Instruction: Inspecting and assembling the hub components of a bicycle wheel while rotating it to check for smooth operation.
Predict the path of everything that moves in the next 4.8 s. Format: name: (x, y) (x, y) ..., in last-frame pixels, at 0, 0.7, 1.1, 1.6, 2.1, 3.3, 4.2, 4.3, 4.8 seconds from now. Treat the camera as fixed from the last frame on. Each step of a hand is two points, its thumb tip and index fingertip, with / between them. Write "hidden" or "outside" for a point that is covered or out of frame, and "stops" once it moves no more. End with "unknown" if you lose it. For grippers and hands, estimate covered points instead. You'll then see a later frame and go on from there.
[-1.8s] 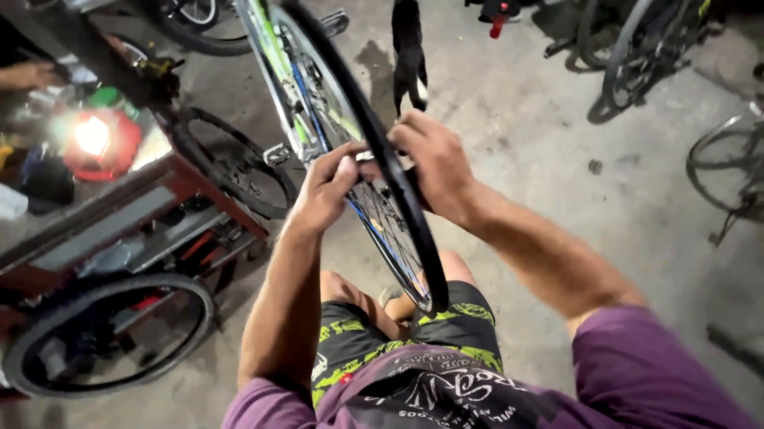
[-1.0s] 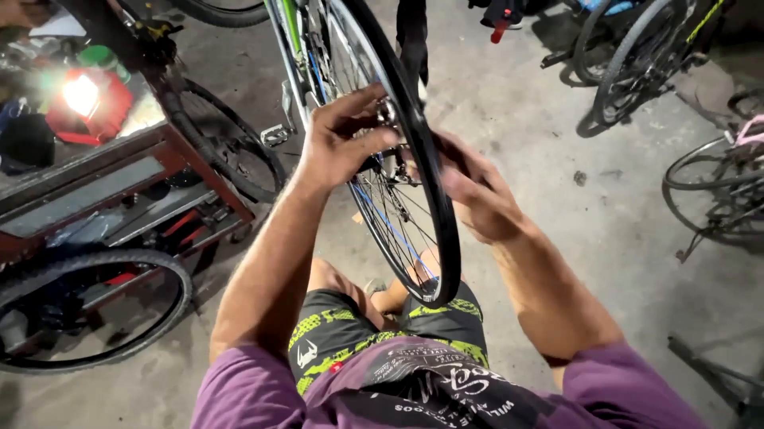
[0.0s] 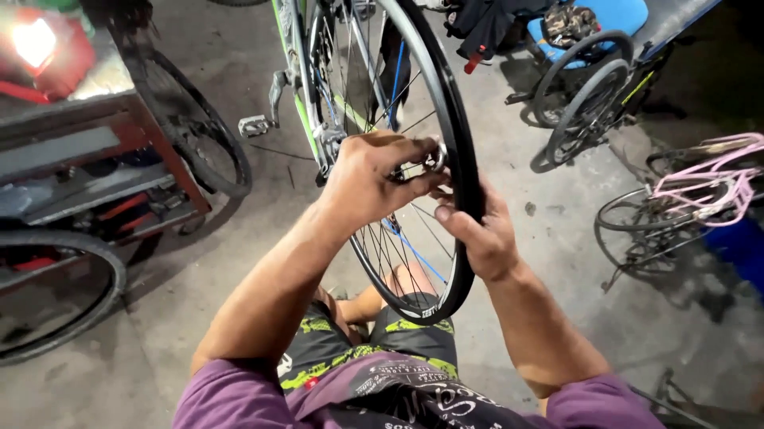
black spoked bicycle wheel: (400, 161) (414, 160) (410, 176) (396, 171) (381, 174) (394, 167) (391, 175) (393, 175) (382, 187)
round silver spoke wrench: (434, 155) (427, 168) (420, 148) (405, 147) (419, 147) (426, 159) (426, 158) (430, 169) (431, 169)
left hand: (446, 177)/(438, 147) (436, 179)/(433, 143) (425, 139)/(434, 143) (417, 168)/(402, 151) (433, 155)/(413, 140) (432, 167)/(435, 143) (417, 175)/(432, 156) (424, 178)/(435, 149) (426, 173)/(432, 153)
right hand: (438, 209)/(442, 168) (431, 223)/(443, 146) (431, 213)/(447, 159) (431, 220)/(428, 149) (438, 205)/(437, 186) (433, 221)/(444, 165) (434, 226)/(445, 152) (438, 226)/(446, 165) (440, 229)/(439, 173)

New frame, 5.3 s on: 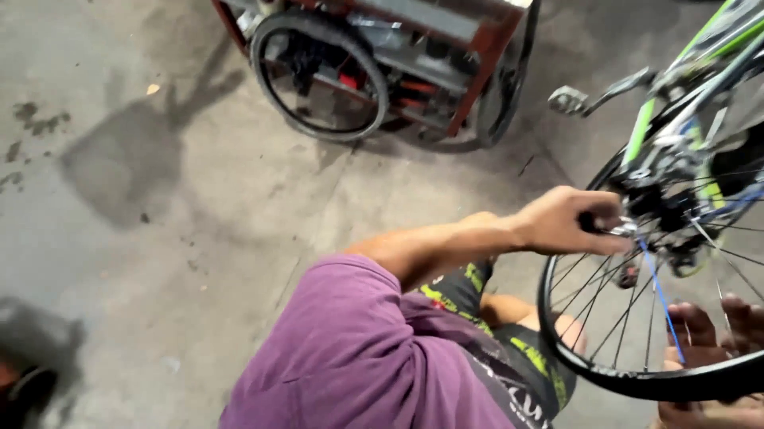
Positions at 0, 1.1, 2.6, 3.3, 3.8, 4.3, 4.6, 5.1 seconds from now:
black spoked bicycle wheel: (680, 244) (669, 215) (703, 218) (697, 230) (669, 220) (703, 223) (725, 226) (738, 223)
round silver spoke wrench: (622, 226) (484, 260) (549, 178) outside outside outside outside outside
left hand: (628, 249)/(600, 232) (490, 274)/(484, 258) (558, 179)/(541, 185) outside outside outside outside outside
right hand: (693, 338)/(741, 309) (567, 274)/(574, 260) (608, 349)/(619, 322) (646, 339)/(633, 298) (614, 343)/(600, 326) (670, 379)/(647, 332) (683, 377)/(640, 319) (691, 380)/(642, 325)

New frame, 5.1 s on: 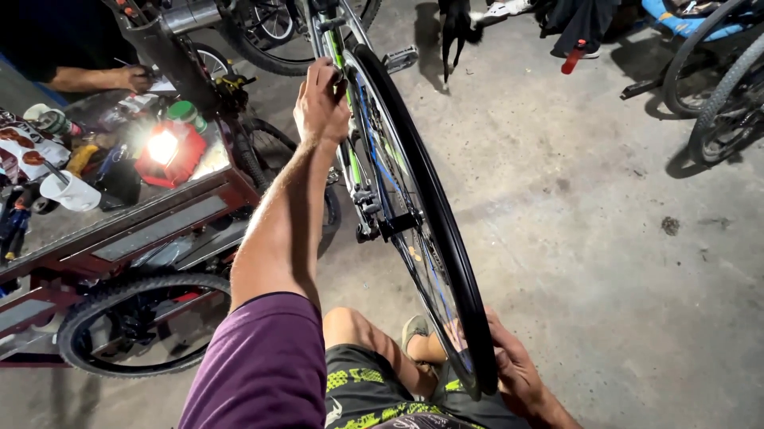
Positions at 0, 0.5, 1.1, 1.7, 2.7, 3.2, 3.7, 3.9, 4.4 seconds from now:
black spoked bicycle wheel: (423, 219) (419, 220) (413, 220) (414, 220) (409, 218) (428, 211) (402, 221) (361, 228) (323, 227)
round silver spoke wrench: (338, 79) (336, 81) (331, 81) (330, 82) (337, 77) (336, 100) (338, 138) (374, 150) (378, 181)
left hand: (342, 72)/(343, 75) (344, 74)/(343, 75) (350, 75)/(342, 71) (349, 76)/(343, 65) (332, 66)/(337, 61) (352, 101)/(338, 102) (356, 145)/(345, 137) (391, 159)/(363, 138) (395, 193)/(370, 171)
right hand: (499, 355)/(458, 330) (500, 351)/(467, 316) (500, 354)/(463, 318) (503, 367)/(461, 325) (495, 339)/(444, 344) (465, 339)/(458, 332) (497, 183)/(474, 169) (386, 166)/(384, 124) (359, 231)/(359, 161)

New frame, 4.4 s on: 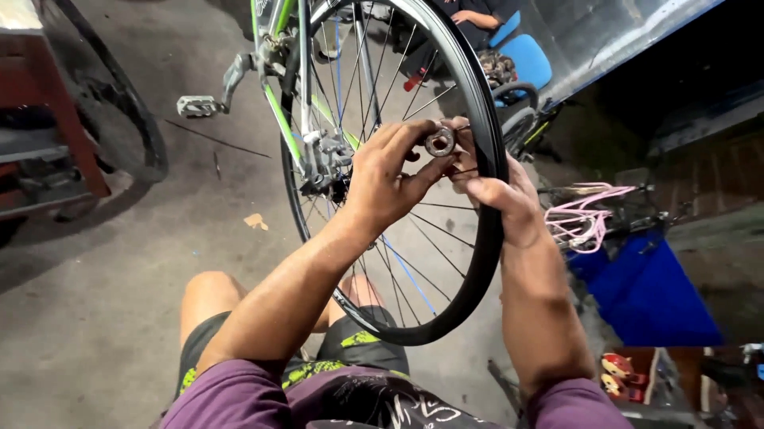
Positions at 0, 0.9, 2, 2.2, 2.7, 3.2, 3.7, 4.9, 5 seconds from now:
black spoked bicycle wheel: (388, 173) (393, 177) (396, 187) (393, 186) (385, 180) (386, 183) (399, 187) (428, 194) (441, 199)
round silver spoke wrench: (439, 142) (455, 137) (445, 108) (427, 113) (448, 160) (461, 159) (464, 180) (445, 194) (442, 193)
left hand: (452, 156)/(437, 130) (446, 158)/(446, 154) (437, 108)/(448, 88) (413, 115)/(426, 102) (455, 177)/(445, 144) (463, 186)/(448, 166) (459, 175)/(464, 165) (464, 177)/(451, 203) (465, 177)/(444, 205)
right hand: (465, 184)/(448, 118) (468, 198)/(467, 136) (460, 250)/(460, 181) (461, 240)/(452, 175) (464, 213)/(466, 164) (460, 223)/(467, 181) (462, 229)/(481, 183) (498, 217)/(461, 197) (488, 250)/(460, 218)

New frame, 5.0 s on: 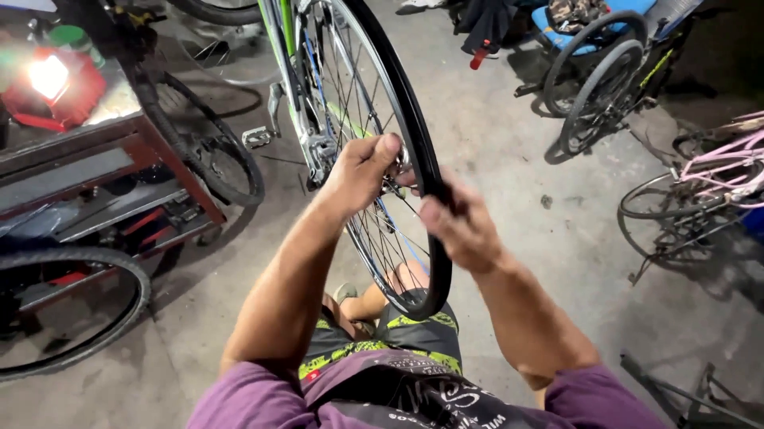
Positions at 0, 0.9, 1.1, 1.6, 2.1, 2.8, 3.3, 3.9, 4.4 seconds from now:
black spoked bicycle wheel: (375, 161) (349, 166) (371, 165) (371, 176) (375, 174) (375, 166) (361, 171) (357, 175) (381, 154)
round silver spoke wrench: (400, 157) (330, 162) (297, 99) (287, 9) (281, 14) (285, 11) (275, 14) stops
left hand: (409, 135)/(415, 170) (343, 161)/(326, 145) (312, 99)/(299, 88) (291, 7)/(288, 2) (276, 12)/(280, 6) (287, 8)/(280, 6) (279, 14)/(276, 6) stops
right hand: (423, 201)/(403, 176) (407, 245)/(395, 233) (490, 210)/(468, 176) (450, 283)/(442, 281) (413, 262)/(405, 251) (444, 253)/(414, 239) (423, 264)/(400, 276) (413, 256)/(401, 248) (455, 245)/(417, 227)

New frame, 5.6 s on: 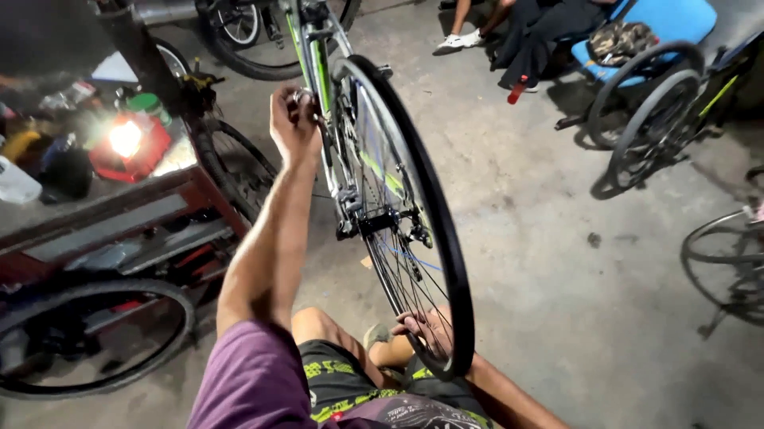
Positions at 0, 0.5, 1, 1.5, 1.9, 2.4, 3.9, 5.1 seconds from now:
black spoked bicycle wheel: (401, 218) (383, 222) (357, 219) (345, 217) (343, 220) (348, 220) (353, 221) (360, 223)
round silver spoke wrench: (302, 97) (352, 161) (378, 189) (374, 190) (376, 191) (385, 189) (390, 206) (382, 200)
left hand: (304, 99)/(299, 91) (372, 171)/(339, 146) (397, 199)/(380, 192) (389, 202)/(371, 189) (393, 198)/(375, 181) (401, 197)/(385, 183) (396, 218)/(401, 196) (399, 216)/(382, 190)
right hand: (417, 314)/(403, 313) (468, 168)/(454, 175) (404, 218)/(405, 173) (393, 219)/(398, 186) (387, 224)/(398, 200) (398, 222)/(403, 194) (411, 244)/(418, 206) (425, 239)/(427, 211)

